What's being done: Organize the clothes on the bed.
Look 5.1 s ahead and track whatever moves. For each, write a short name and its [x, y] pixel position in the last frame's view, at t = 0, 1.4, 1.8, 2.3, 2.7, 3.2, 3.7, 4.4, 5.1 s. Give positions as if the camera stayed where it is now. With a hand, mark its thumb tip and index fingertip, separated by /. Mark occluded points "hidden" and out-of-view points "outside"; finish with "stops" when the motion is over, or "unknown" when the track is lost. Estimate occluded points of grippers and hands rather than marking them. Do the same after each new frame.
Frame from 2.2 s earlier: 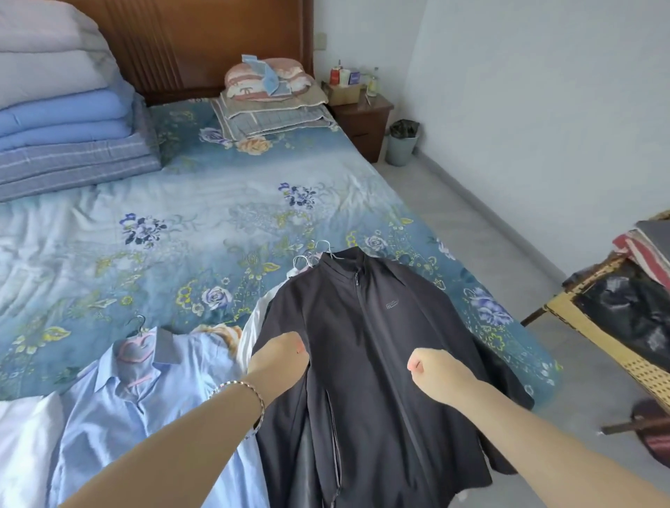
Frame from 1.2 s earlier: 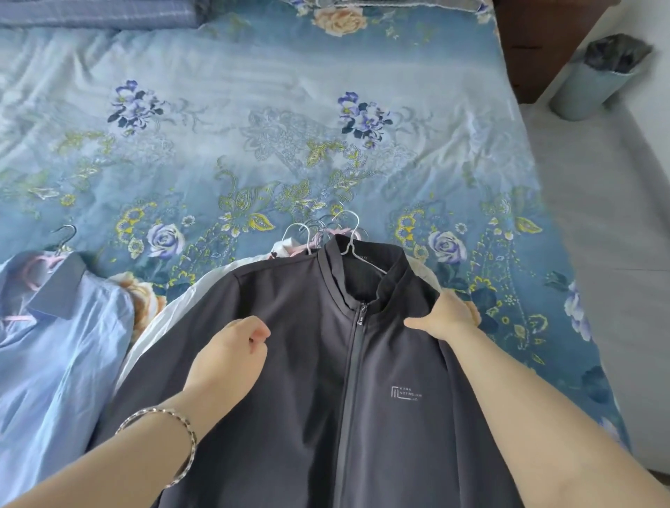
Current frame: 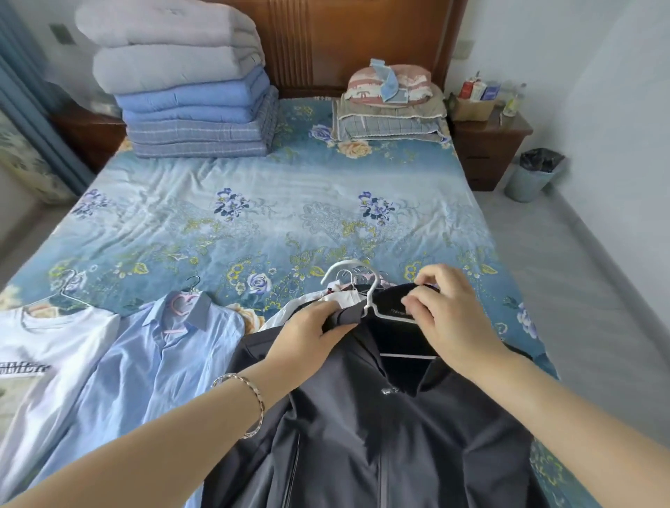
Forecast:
dark zip-up fabric jacket on hanger: [382, 450] [591, 461] outside outside [657, 295] [494, 272] [466, 239] [457, 275] [460, 270]
left hand: [350, 317]/[335, 324] [520, 278]/[487, 274] [532, 255]/[513, 267] [646, 227]/[582, 214] [476, 209]/[464, 216] [416, 227]/[414, 240] [402, 195]/[392, 180] [425, 309]/[400, 296] [351, 323]/[351, 315]
right hand: [405, 295]/[410, 306] outside outside outside outside [542, 183]/[532, 186] [476, 156]/[493, 129] [465, 334]/[465, 317] [433, 330]/[425, 325]

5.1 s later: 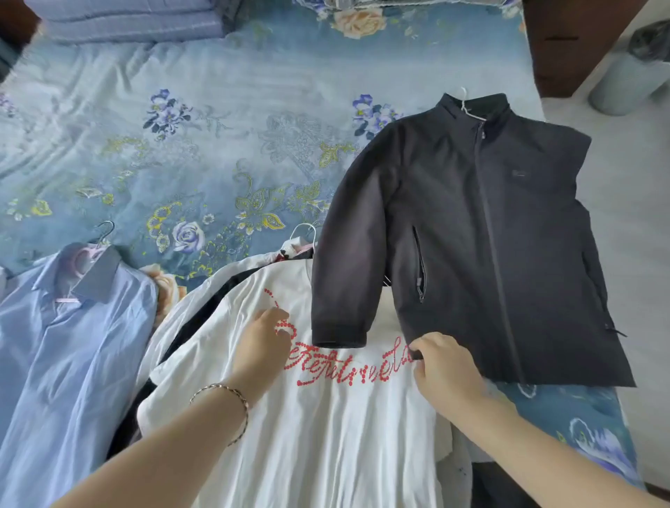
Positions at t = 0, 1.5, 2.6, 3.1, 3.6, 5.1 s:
dark zip-up fabric jacket on hanger: [487, 246] [481, 229] stops
white T-shirt with red lettering on hanger: [319, 424] outside hidden hidden outside outside
left hand: [277, 329]/[285, 312] [56, 465]/[45, 507] unknown
right hand: [418, 352]/[408, 335] [333, 423]/[359, 332] unknown

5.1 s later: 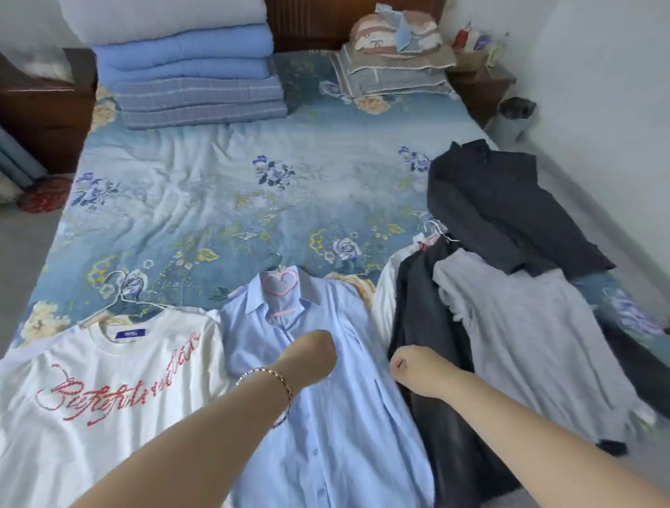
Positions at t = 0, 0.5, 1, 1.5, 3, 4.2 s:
grey patterned knit top on hanger: [544, 340] [544, 340] [544, 340] [511, 328] outside outside
left hand: [325, 341]/[328, 344] [468, 344]/[469, 345] [493, 268]/[486, 266] [472, 266]/[459, 266] [513, 248]/[518, 249] [530, 137]/[527, 160]
right hand: [394, 366]/[390, 376] [585, 355]/[586, 370] [560, 279]/[554, 283] [516, 281]/[507, 250] outside [638, 134]/[636, 150]

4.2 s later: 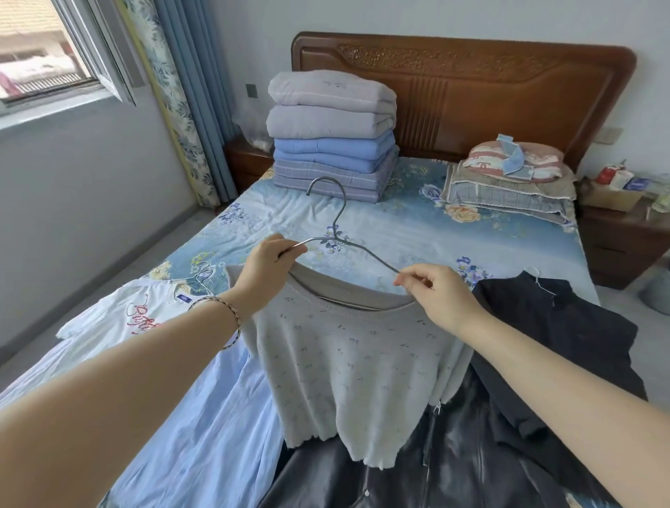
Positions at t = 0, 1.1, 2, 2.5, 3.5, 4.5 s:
grey patterned knit top on hanger: [351, 367] [361, 325] [370, 319] [366, 307] [371, 300] [371, 300]
black leather jacket on hanger: [440, 461] [440, 461] [440, 461] [440, 461] [441, 363] hidden
left hand: [301, 244]/[303, 259] [315, 314]/[314, 305] [311, 312]/[300, 298] [307, 322]/[305, 323] [402, 369]/[399, 346] [591, 424]/[597, 442]
right hand: [398, 274]/[391, 285] [394, 261]/[393, 263] [389, 298]/[398, 289] [396, 344]/[406, 342] [457, 367]/[476, 384] outside

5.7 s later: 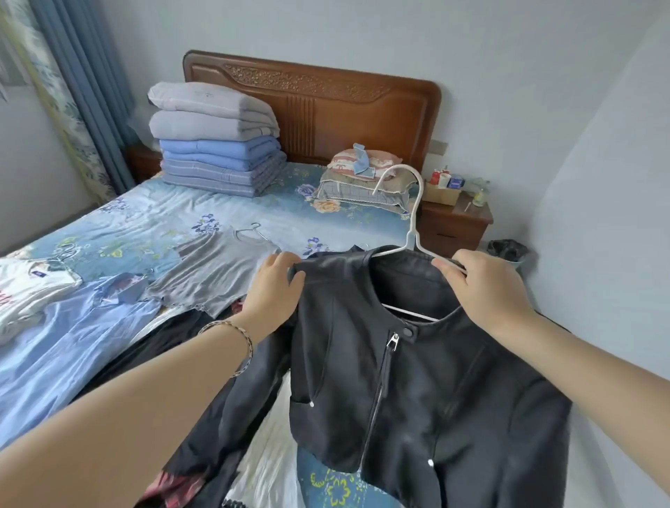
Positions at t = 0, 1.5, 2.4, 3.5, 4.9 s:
black leather jacket on hanger: [403, 393] [353, 316] [356, 303] stops
black top with red plaid trim on pink hanger: [157, 346] [157, 346] [157, 346] [157, 346] [222, 372]
left hand: [300, 270]/[300, 262] [306, 281]/[309, 283] [212, 384]/[218, 389] [36, 389]/[30, 393] [164, 313]/[169, 313]
right hand: [434, 260]/[467, 284] [383, 234]/[386, 237] [274, 358]/[274, 367] [174, 349]/[179, 351] [255, 315]/[268, 312]

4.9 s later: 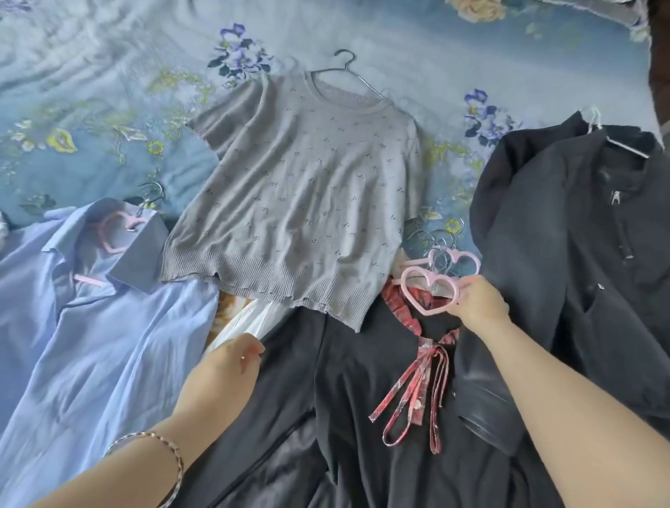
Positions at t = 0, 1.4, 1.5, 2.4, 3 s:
black top with red plaid trim on pink hanger: [382, 424] outside outside [227, 423] [235, 435]
light blue collared shirt on pink hanger: [89, 356] [89, 356] [89, 356] [105, 363] [81, 371]

